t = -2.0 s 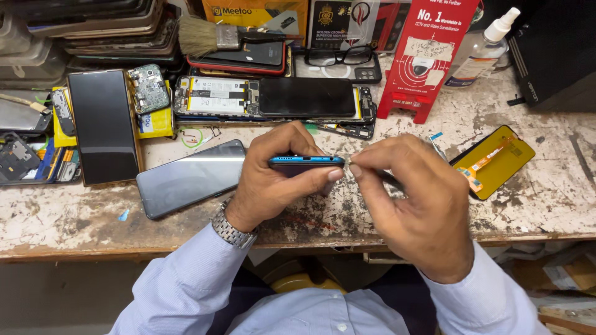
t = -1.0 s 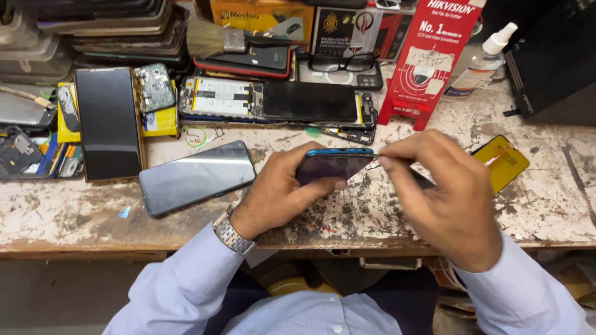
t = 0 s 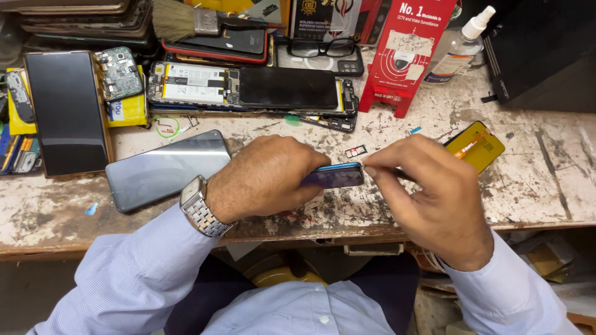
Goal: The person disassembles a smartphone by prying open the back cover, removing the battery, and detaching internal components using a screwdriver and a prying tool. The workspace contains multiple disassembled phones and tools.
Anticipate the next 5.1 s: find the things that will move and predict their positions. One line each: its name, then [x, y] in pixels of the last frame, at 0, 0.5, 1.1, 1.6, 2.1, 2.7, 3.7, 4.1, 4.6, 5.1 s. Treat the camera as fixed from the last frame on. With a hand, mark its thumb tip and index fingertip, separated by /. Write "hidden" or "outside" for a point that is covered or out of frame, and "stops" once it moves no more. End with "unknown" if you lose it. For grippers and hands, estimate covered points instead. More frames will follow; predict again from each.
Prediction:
smartphone body with dark screen and battery: [331, 176] [332, 189] stops
phone back cover with blue edge: [333, 167] [336, 180] [337, 181] [340, 183] [342, 183] [342, 179] [342, 182] [342, 180] [343, 186] [341, 181]
flat metal prying tool: [394, 172] [371, 187] [379, 184] [382, 186] [385, 189] [386, 188] [386, 189] [366, 186] [384, 189] [384, 195]
left hand: [316, 190]/[318, 178] [302, 193]/[311, 185] [300, 191]/[309, 184] [301, 194]/[311, 187] [301, 194]/[306, 185] [299, 191]/[297, 182] [297, 193]/[306, 185] [299, 195]/[305, 184] stops
right hand: [375, 171]/[374, 161] [372, 189]/[370, 181] [367, 182]/[369, 178] [371, 198]/[366, 188] [369, 190]/[371, 186] [368, 188]/[367, 180] [369, 186]/[367, 181] [367, 188]/[369, 181] [368, 192]/[366, 184] [368, 201]/[359, 185]

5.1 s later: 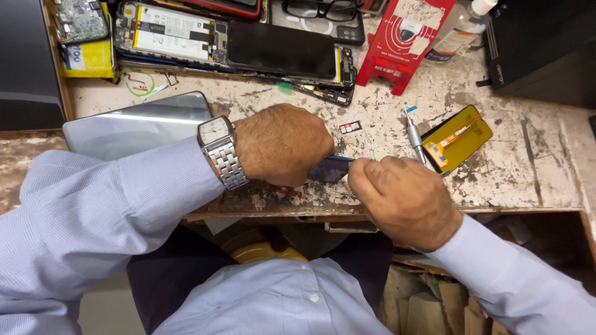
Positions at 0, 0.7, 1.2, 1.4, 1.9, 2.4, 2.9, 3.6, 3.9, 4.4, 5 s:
smartphone body with dark screen and battery: [329, 168] [331, 112] [299, 120] [303, 120] [292, 117] [287, 122] [284, 119] [286, 127] [286, 131] stops
phone back cover with blue edge: [337, 159] [345, 102] [311, 110] [314, 110] [304, 105] [302, 108] [304, 110] [310, 118] [312, 121] [314, 119] [310, 125]
flat metal prying tool: [384, 177] [386, 187] [406, 179] [405, 182] [403, 178] [386, 186] [387, 172] [379, 174] [377, 177] [368, 178] [358, 180]
left hand: [292, 170]/[293, 159] [321, 100]/[255, 13] [275, 90]/[274, 79] [278, 91]/[275, 77] [275, 97]/[265, 68] [277, 105]/[271, 81] [283, 98]/[275, 80] [297, 111]/[278, 86] [304, 117]/[289, 97] [308, 121]/[294, 102] [283, 98]/[276, 83]
right hand: [365, 182]/[358, 165] [351, 170]/[353, 163] [388, 167]/[387, 159] [384, 171]/[384, 165] [384, 162]/[387, 158] [369, 161]/[375, 155] [359, 159]/[358, 161] [357, 158]/[360, 149] [355, 159]/[358, 150] [347, 157]/[353, 150] [339, 163]/[345, 155]

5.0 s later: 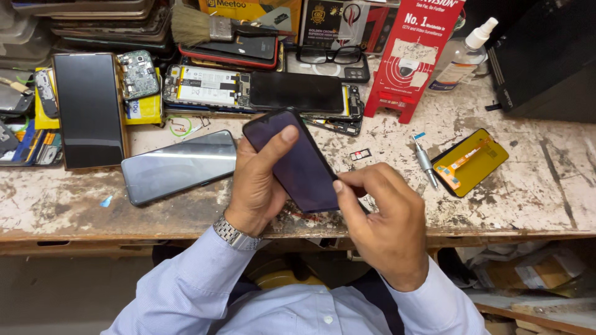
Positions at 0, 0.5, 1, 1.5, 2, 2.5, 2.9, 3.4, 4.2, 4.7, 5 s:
phone back cover with blue edge: [315, 154] [311, 154] [312, 155] [308, 148] [307, 147] [305, 155] [303, 150] [304, 148] [287, 143] [287, 144] [292, 149]
flat metal prying tool: [359, 200] [373, 193] [357, 173] [335, 169] [348, 187] [341, 168] [340, 179] [341, 159] [351, 153] [356, 158] [351, 177]
left hand: [290, 132]/[285, 120] [279, 128]/[265, 123] [284, 134]/[270, 124] [292, 140]/[273, 133] [291, 143]/[272, 138] [282, 138]/[265, 133] [290, 141]/[271, 135] [289, 143]/[269, 140] [312, 157]/[290, 147] [314, 157]/[293, 148] [318, 161]/[296, 154]
right hand: [341, 186]/[346, 178] [359, 190]/[362, 185] [341, 172]/[343, 163] [334, 175]/[336, 164] [331, 167]/[337, 162] [331, 166]/[336, 160] [322, 160]/[325, 151] [319, 154]/[324, 151] [332, 154]/[336, 146] [334, 152]/[334, 145] [334, 165]/[334, 152]

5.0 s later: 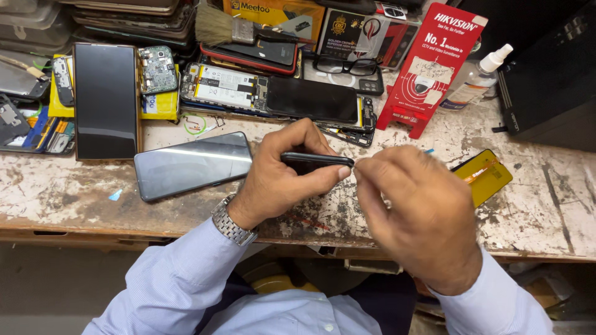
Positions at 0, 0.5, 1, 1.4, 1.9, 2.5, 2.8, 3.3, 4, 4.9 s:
smartphone body with dark screen and battery: [315, 165] [320, 164] [313, 157] [301, 146] [318, 156] [322, 162] [317, 167] [315, 174] [296, 179] [272, 185]
phone back cover with blue edge: [318, 158] [322, 156] [325, 144] [316, 144] [333, 151] [337, 159] [335, 162] [334, 163] [331, 164] [344, 164]
flat metal prying tool: [380, 192] [376, 181] [377, 150] [383, 177] [396, 194] stops
left hand: [343, 173]/[320, 164] [347, 174]/[325, 161] [333, 140]/[317, 135] [280, 92]/[278, 100] [292, 99]/[300, 100] [341, 166]/[312, 120] [335, 168]/[313, 122] [321, 169]/[314, 130] [290, 160]/[322, 149] [252, 162]/[286, 130]
right hand: [361, 178]/[364, 166] [358, 183]/[358, 170] [376, 154]/[378, 145] [368, 173]/[372, 168] [387, 183]/[340, 170] [363, 201]/[339, 173] [363, 201]/[337, 176] [369, 201]/[336, 179] [363, 206]/[337, 187] [363, 202]/[355, 182]

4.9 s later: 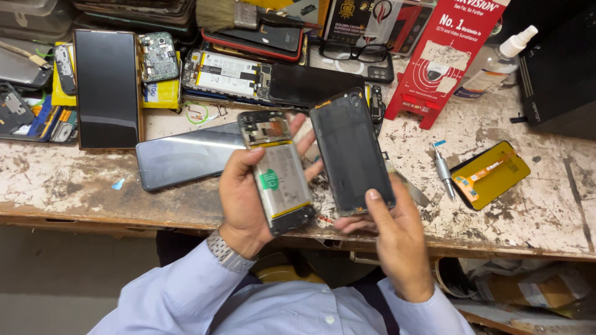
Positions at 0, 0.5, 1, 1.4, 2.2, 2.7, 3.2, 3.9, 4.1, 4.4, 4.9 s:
smartphone body with dark screen and battery: [277, 172] [257, 173] [345, 146] [365, 147] [344, 137] [351, 153] [356, 169] [354, 171] [354, 171] stops
phone back cover with blue edge: [352, 152] [361, 171] [389, 193] [381, 188] stops
silver precision screwdriver: [444, 173] [444, 173] [444, 173] [458, 174] [390, 216] [427, 185] [422, 172] [420, 172] [420, 172] [420, 171] [410, 170]
left hand: [256, 148]/[292, 115] [240, 148]/[276, 115] [330, 107]/[384, 108] [355, 97]/[397, 121] [328, 87]/[375, 104] [333, 96]/[388, 124] [352, 110]/[400, 146] [354, 113]/[397, 151] [355, 113]/[398, 151] [357, 116]/[396, 153] [356, 116]/[391, 155]
right hand: [372, 192]/[363, 170] [392, 192]/[390, 171] [394, 193]/[405, 169] [452, 181]/[465, 169] [378, 222]/[381, 205] [431, 197]/[440, 177] [429, 178]/[436, 168] [422, 178]/[430, 168] [421, 178]/[429, 167] [420, 175]/[429, 167] [411, 181]/[419, 165]

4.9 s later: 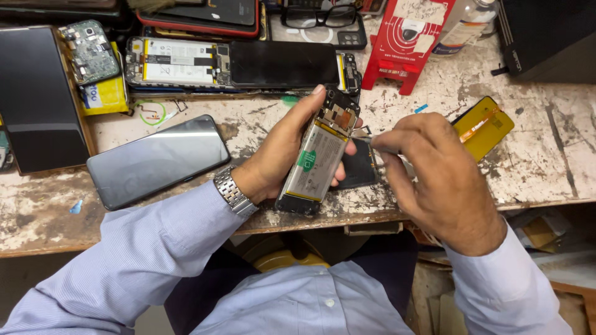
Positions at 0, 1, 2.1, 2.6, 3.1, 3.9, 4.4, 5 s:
smartphone body with dark screen and battery: [319, 153] [309, 158] [311, 184] [296, 178] [310, 180] [313, 180] [312, 180] [312, 175]
silver precision screwdriver: [376, 142] [387, 154] [391, 181] [416, 166] [381, 178] [369, 169] [362, 169] [360, 163]
left hand: [312, 86]/[359, 124] [306, 91]/[350, 131] [311, 118]/[358, 162] [289, 112]/[336, 146] [304, 113]/[353, 144] [312, 119]/[356, 120] [311, 117]/[356, 122] [311, 111]/[355, 118]
right hand: [380, 154]/[388, 134] [384, 160]/[399, 131] [397, 184]/[401, 171] [422, 168]/[425, 155] [385, 178]/[392, 166] [372, 166]/[380, 156] [368, 167]/[371, 150] [371, 165]/[369, 145]

